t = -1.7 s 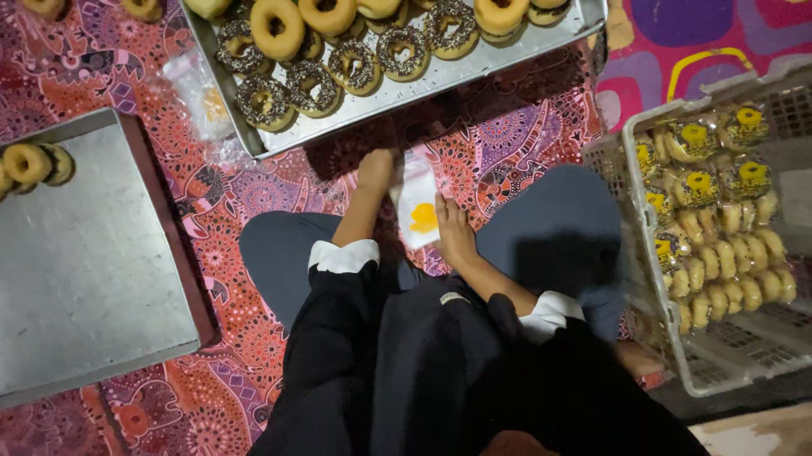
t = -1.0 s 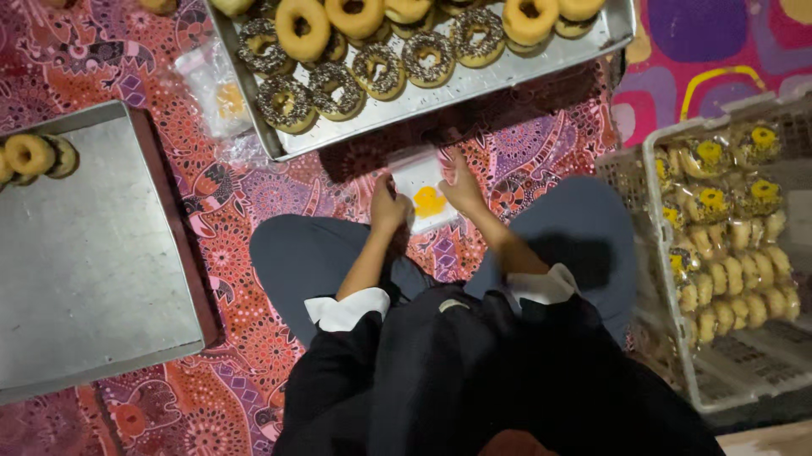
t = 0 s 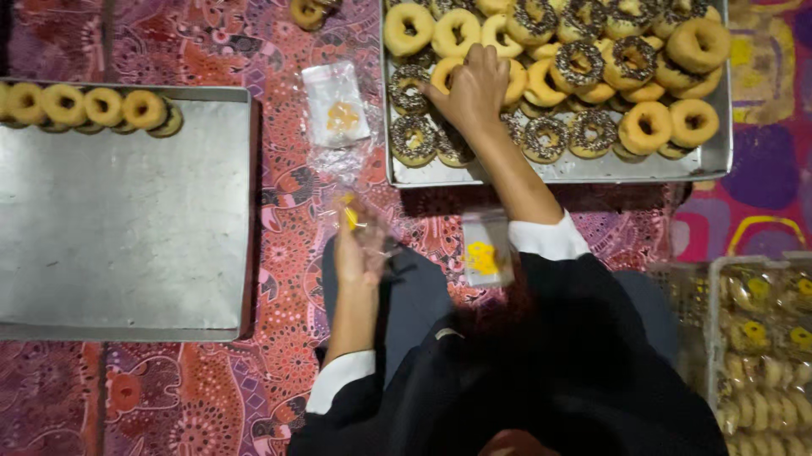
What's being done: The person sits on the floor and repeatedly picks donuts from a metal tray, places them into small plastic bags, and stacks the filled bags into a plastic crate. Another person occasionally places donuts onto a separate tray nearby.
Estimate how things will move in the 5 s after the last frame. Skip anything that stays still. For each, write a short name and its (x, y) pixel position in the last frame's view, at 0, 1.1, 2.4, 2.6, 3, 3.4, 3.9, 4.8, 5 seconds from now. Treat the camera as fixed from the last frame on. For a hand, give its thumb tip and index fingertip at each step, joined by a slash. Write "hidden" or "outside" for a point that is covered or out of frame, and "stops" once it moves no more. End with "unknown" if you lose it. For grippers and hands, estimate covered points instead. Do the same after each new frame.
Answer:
chocolate sprinkle donut: (450, 80) (530, 289) (390, 308) (473, 267) (565, 241) stops
clear plastic bag with yellow logo: (357, 225) (537, 306) (391, 314) (471, 269) (565, 243) stops
chocolate sprinkle donut: (511, 81) (511, 81) (511, 81) (511, 81) (511, 81) (511, 81) (511, 81) (496, 267) (495, 265)
clear plastic bag with yellow logo: hidden hidden hidden hidden hidden hidden (491, 268) (487, 230) (480, 233)
left hand: (338, 207)/(352, 194) (515, 275)/(519, 257) (377, 326)/(374, 321) (434, 303)/(430, 283) (472, 267)/(464, 218) (476, 265)/(463, 215) (479, 254)/(428, 222) (499, 238)/(504, 215) (490, 242)/(497, 221)
right hand: (423, 87)/(453, 82) (554, 269)/(546, 254) (412, 304)/(414, 298) (491, 259)/(488, 249) (476, 231)/(477, 224) (475, 230)/(474, 226) (485, 277)/(471, 261) (521, 265)/(503, 241) (523, 291)/(523, 252)

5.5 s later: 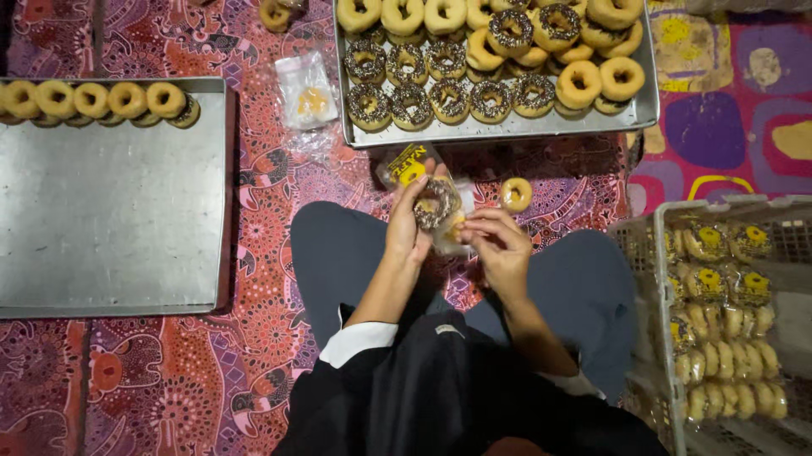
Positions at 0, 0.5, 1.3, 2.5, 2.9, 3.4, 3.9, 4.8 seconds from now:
chocolate sprinkle donut: (433, 204) (458, 230) (499, 278) (463, 279) (432, 266) (399, 251) (355, 253) (536, 190)
clear plastic bag with yellow logo: (416, 177) (456, 225) (501, 262) (463, 268) (430, 255) (396, 241) (356, 255) (534, 192)
left hand: (422, 184)/(428, 168) (447, 218)/(448, 198) (485, 248)/(494, 231) (462, 249)/(468, 254) (473, 296)/(488, 292) (368, 219)/(377, 213) (345, 281)/(340, 278) (450, 225)/(431, 184)
right hand: (465, 226)/(466, 216) (479, 203)/(476, 202) (518, 262)/(510, 227) (483, 269)/(484, 252) (483, 295)/(470, 276) (415, 198)/(400, 208) (378, 262)/(379, 263) (459, 221)/(461, 216)

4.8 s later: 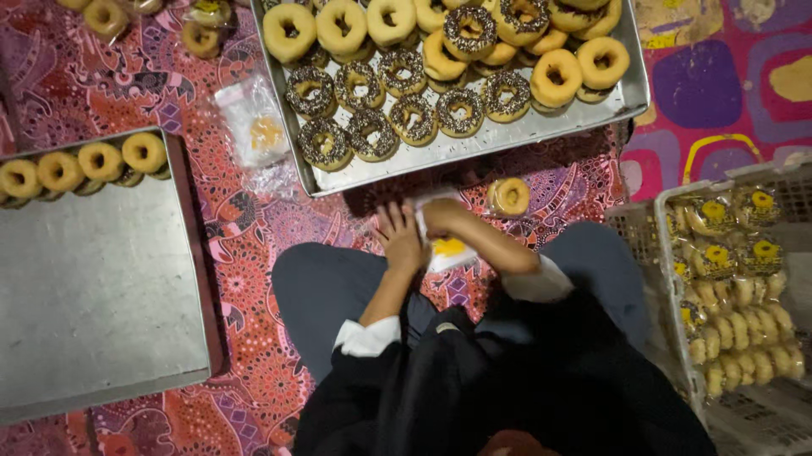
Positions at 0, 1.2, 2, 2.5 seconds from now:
chocolate sprinkle donut: hidden (465, 255) (480, 345) (433, 331)
clear plastic bag with yellow logo: hidden (451, 221) (482, 339) (432, 323)
left hand: (429, 237)/(402, 199) (463, 228)/(465, 209) (470, 323)/(484, 315) (402, 296)/(410, 302)
right hand: (438, 232)/(439, 224) (491, 260)/(480, 233) (549, 246)/(558, 232) (446, 294)/(426, 296)

